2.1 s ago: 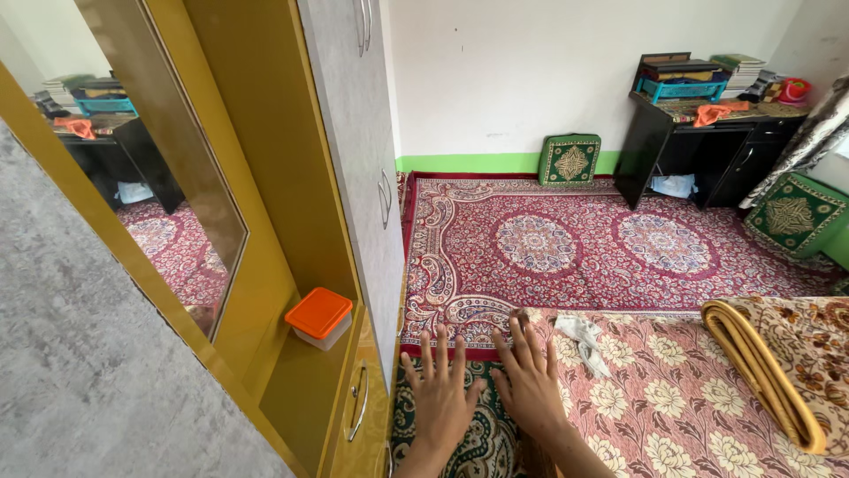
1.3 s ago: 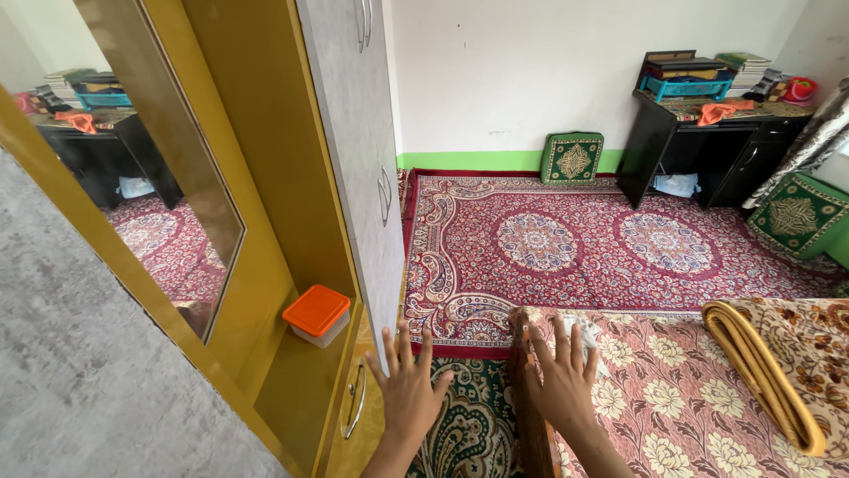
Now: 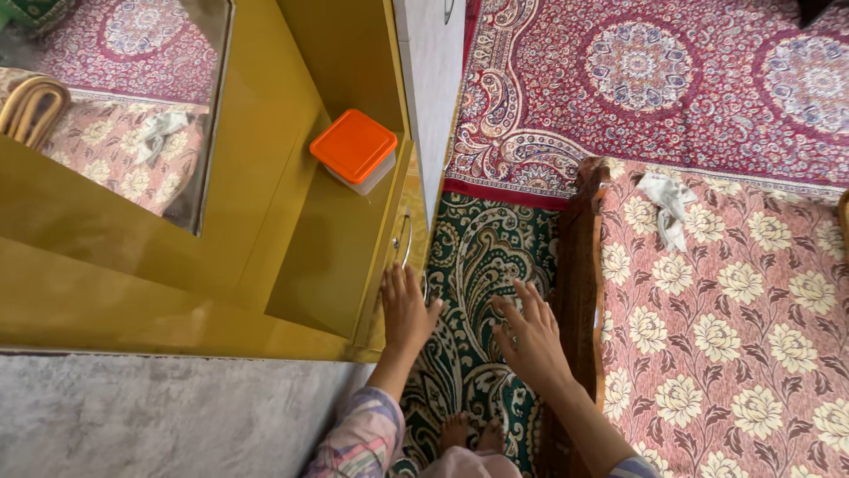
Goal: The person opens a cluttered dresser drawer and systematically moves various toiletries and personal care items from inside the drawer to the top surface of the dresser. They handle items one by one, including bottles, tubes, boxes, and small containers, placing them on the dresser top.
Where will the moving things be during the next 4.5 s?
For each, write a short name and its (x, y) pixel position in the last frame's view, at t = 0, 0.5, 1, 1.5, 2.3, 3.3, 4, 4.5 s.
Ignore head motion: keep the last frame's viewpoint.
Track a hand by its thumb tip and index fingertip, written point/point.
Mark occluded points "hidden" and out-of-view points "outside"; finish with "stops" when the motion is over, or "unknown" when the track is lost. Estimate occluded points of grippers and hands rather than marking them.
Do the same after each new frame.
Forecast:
wooden drawer with yellow front: (401, 246) (401, 246) (402, 246) (407, 246) (462, 264) (505, 278) stops
left hand: (439, 299)/(406, 265) (435, 290)/(405, 265) (438, 295)/(409, 269) (473, 305)/(444, 273) (519, 346)/(479, 320) (546, 366)/(518, 327) (433, 322)/(398, 287) (402, 293)/(399, 284)
right hand: (496, 327)/(497, 298) (517, 336)/(516, 313) (497, 337)/(492, 315) (469, 324)/(469, 297) (488, 327)/(507, 297) (587, 351)/(603, 320) (618, 357)/(634, 329) (615, 354)/(632, 327)

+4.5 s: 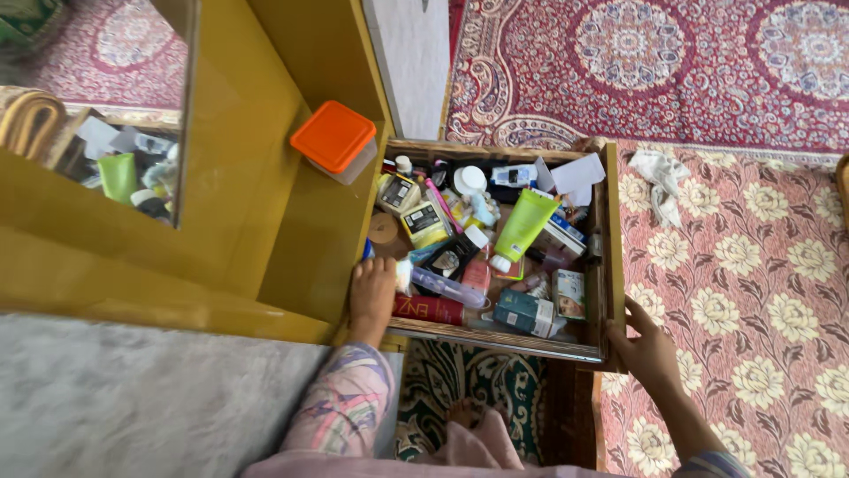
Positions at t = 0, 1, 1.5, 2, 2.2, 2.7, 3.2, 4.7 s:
white tube with orange label: (401, 275) (488, 277) (488, 285) stops
red spray can: (427, 309) (427, 309) (427, 309) (427, 309) (427, 309) (427, 309) (427, 309) (368, 305)
left hand: (393, 278)/(389, 269) (507, 287)/(516, 258) (457, 326)/(448, 292) (437, 337)/(428, 306) (442, 343)/(440, 323) (446, 357)/(448, 340) (405, 353)/(384, 319) (346, 294)/(301, 271)
right hand: (610, 325)/(627, 296) (622, 323)/(637, 290) (610, 320)/(629, 283) (620, 324)/(639, 285) (622, 324)/(641, 284) (617, 316)/(644, 283) (414, 347)/(414, 318) (385, 326)/(397, 291)

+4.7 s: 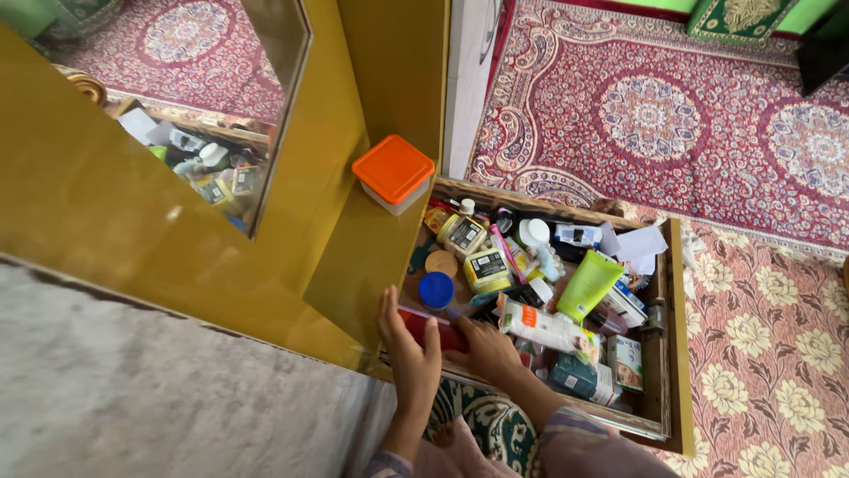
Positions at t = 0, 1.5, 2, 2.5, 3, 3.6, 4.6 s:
red spray can: (438, 332) (334, 190) (324, 194) stops
slim pink bottle: (422, 313) (422, 313) (422, 313) (411, 312) (416, 313) (450, 270) (351, 204)
left hand: (431, 319)/(391, 289) (387, 283)/(352, 264) (389, 294)/(362, 272) (393, 296)/(368, 274) (393, 297)/(369, 276) (396, 296)/(370, 276) (355, 234)/(330, 236)
right hand: (445, 356)/(456, 322) (334, 227)/(349, 179) (427, 324)/(427, 307) (436, 329)/(431, 316) (427, 332)/(433, 309) (442, 295)/(451, 277) (361, 225)/(357, 207)

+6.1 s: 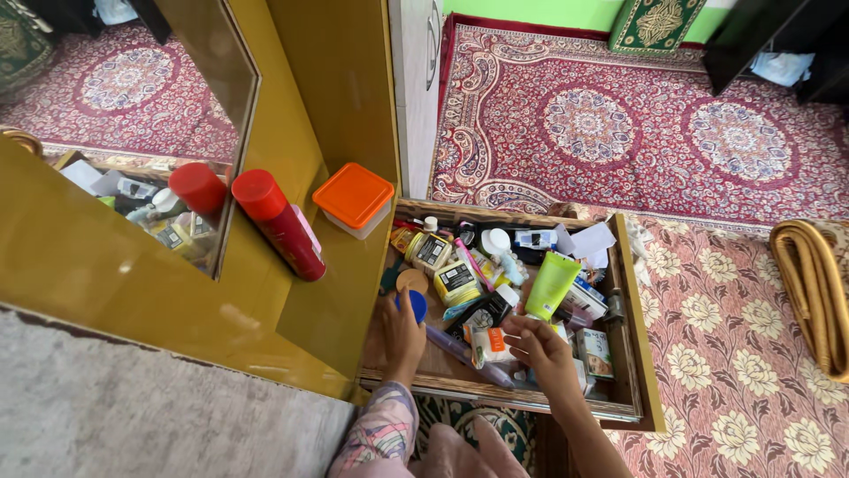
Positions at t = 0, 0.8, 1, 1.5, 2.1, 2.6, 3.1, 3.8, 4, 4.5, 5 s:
jar with blue lid: (413, 307) (431, 314) (428, 322) (341, 307) (311, 300) (298, 302) stops
round tan-lidded jar: (411, 281) (411, 281) (411, 281) (411, 281) (411, 281) (411, 281) (405, 285) (403, 291) (402, 290) (397, 331) (396, 332)
left hand: (423, 322)/(404, 286) (447, 329)/(411, 288) (442, 342)/(407, 296) (391, 342)/(362, 308) (372, 335)/(354, 310) (372, 336)/(358, 314) (379, 339)/(372, 317) (376, 337)/(369, 315) (377, 340)/(370, 317) (388, 343)/(385, 329) (375, 334)/(392, 328)
right hand: (526, 332)/(515, 321) (450, 362)/(455, 307) (433, 355)/(443, 307) (349, 320)/(353, 294) (338, 339)/(339, 314) (337, 342)/(336, 321) (403, 311)/(401, 280) (400, 308)/(395, 279) (403, 305)/(398, 283) (387, 359)/(399, 304) (384, 364)/(393, 307)

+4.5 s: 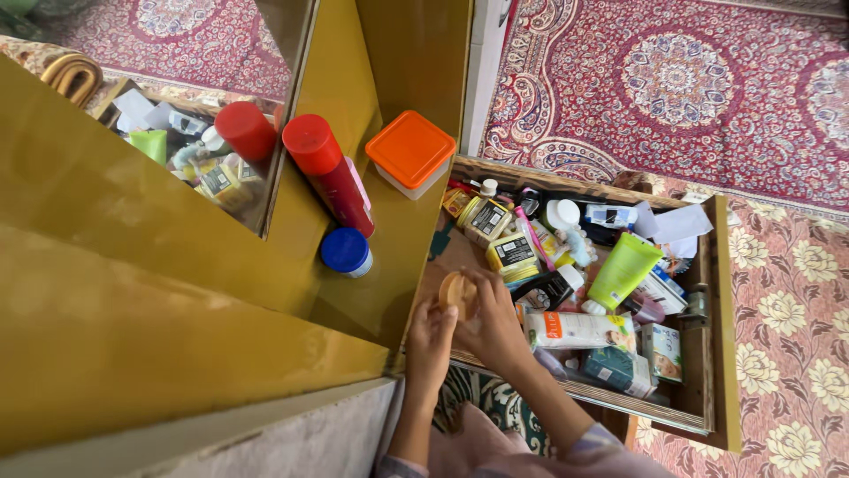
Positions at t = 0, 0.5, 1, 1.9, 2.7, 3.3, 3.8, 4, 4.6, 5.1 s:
round tan-lidded jar: (456, 295) (456, 296) (360, 245) (342, 244) stops
yellow-lidded jar with black label: (513, 258) (513, 258) (513, 258) (513, 258) (513, 258) (513, 258) (530, 251) (531, 249) (502, 280) (465, 286)
left hand: (451, 308)/(447, 293) (440, 299)/(455, 293) (405, 304)/(423, 292) (411, 299)/(418, 289) (458, 305)/(458, 294) (533, 268)/(513, 228) (538, 266)/(541, 218) (540, 267)/(542, 215) (510, 280)/(487, 277) (464, 314)/(441, 312)
right hand: (451, 326)/(468, 270) (450, 333)/(464, 273) (353, 275)/(363, 230) (351, 274)/(348, 237) (598, 339)/(597, 321) (664, 344)/(676, 323) (667, 340)/(670, 322) (666, 342)/(670, 322) (547, 342)/(579, 277) (475, 332)/(495, 276)

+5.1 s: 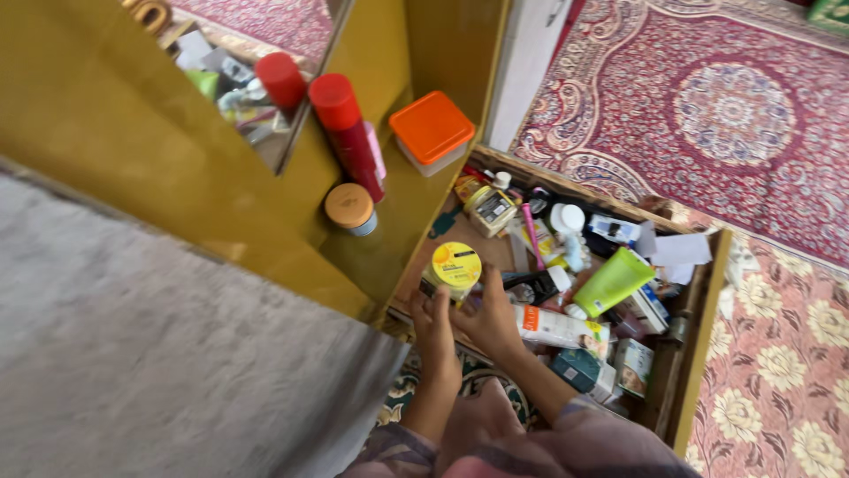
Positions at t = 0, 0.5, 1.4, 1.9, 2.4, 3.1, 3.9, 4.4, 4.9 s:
yellow-lidded jar with black label: (452, 271) (378, 267) (339, 254) stops
yellow-lidded jar with black label: (490, 210) (490, 210) (490, 210) (490, 210) (496, 208) (487, 214) (506, 310) (392, 227) (321, 219)
left hand: (440, 291)/(422, 287) (392, 314)/(406, 302) (372, 308)/(390, 295) (451, 295)/(453, 284) (515, 229)/(475, 189) (507, 227)/(478, 184) (493, 343)/(493, 261) (441, 299)/(413, 266) (411, 294)/(413, 279)
right hand: (445, 308)/(475, 262) (382, 298)/(396, 247) (369, 286)/(368, 253) (509, 311)/(498, 293) (637, 350)/(631, 333) (638, 344)/(626, 329) (532, 313)/(520, 296) (387, 255)/(410, 214) (316, 260)/(339, 203)

